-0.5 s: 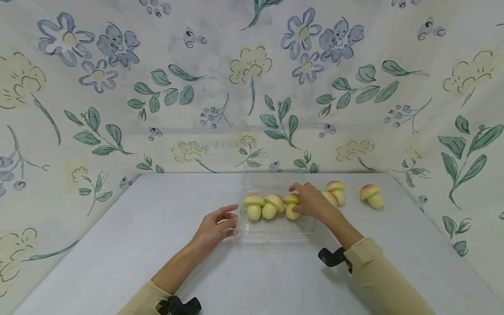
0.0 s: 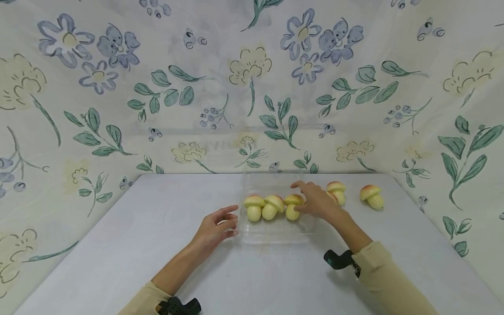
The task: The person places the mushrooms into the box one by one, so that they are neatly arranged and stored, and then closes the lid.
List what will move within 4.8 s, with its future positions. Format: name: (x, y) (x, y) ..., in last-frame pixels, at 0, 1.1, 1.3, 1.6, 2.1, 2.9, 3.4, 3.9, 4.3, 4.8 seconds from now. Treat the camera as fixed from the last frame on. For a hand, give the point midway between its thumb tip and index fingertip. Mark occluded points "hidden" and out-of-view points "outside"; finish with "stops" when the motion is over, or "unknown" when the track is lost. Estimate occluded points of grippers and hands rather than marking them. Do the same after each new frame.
right hand: (280, 197) (309, 189) (317, 189) (327, 188) (335, 187) (346, 187) (347, 192) (354, 194) stops

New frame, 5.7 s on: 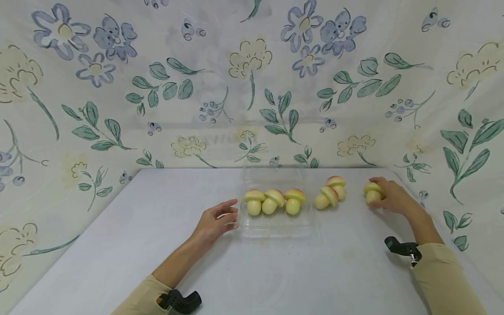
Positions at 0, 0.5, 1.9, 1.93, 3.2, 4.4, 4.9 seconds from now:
yellow mushroom with reddish cap: (374, 193) (372, 186) (340, 182) (339, 181) (298, 201) (266, 210) (255, 212)
right hand: (355, 190) (354, 184) (324, 181) (323, 182) (283, 200) (250, 208) (243, 209)

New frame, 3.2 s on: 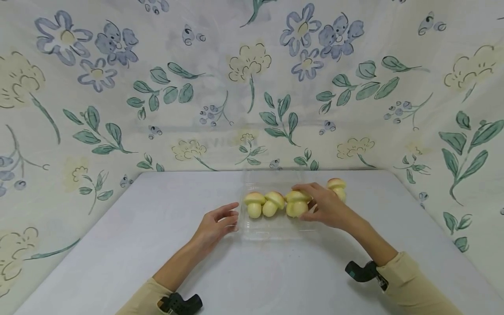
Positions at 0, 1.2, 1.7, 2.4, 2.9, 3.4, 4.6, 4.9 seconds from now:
yellow mushroom with reddish cap: (298, 203) (266, 212) (255, 215) (251, 221) (254, 221) (255, 222) stops
right hand: (283, 202) (251, 210) (243, 211) (241, 214) (247, 214) (250, 217) (297, 194) (303, 192)

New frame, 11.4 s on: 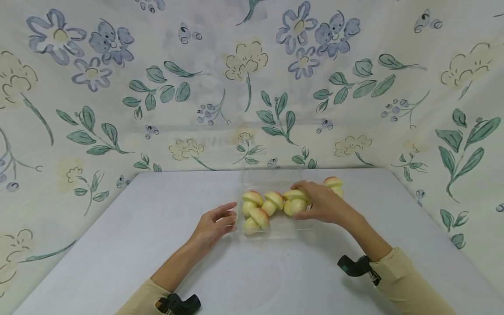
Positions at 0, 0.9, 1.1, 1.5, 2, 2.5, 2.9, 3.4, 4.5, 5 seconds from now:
yellow mushroom with reddish cap: (298, 201) (283, 209) (281, 213) (279, 218) stops
right hand: (280, 203) (264, 210) (265, 211) (265, 210) (264, 210) (263, 212) (264, 212) (272, 207) (309, 181) (315, 181)

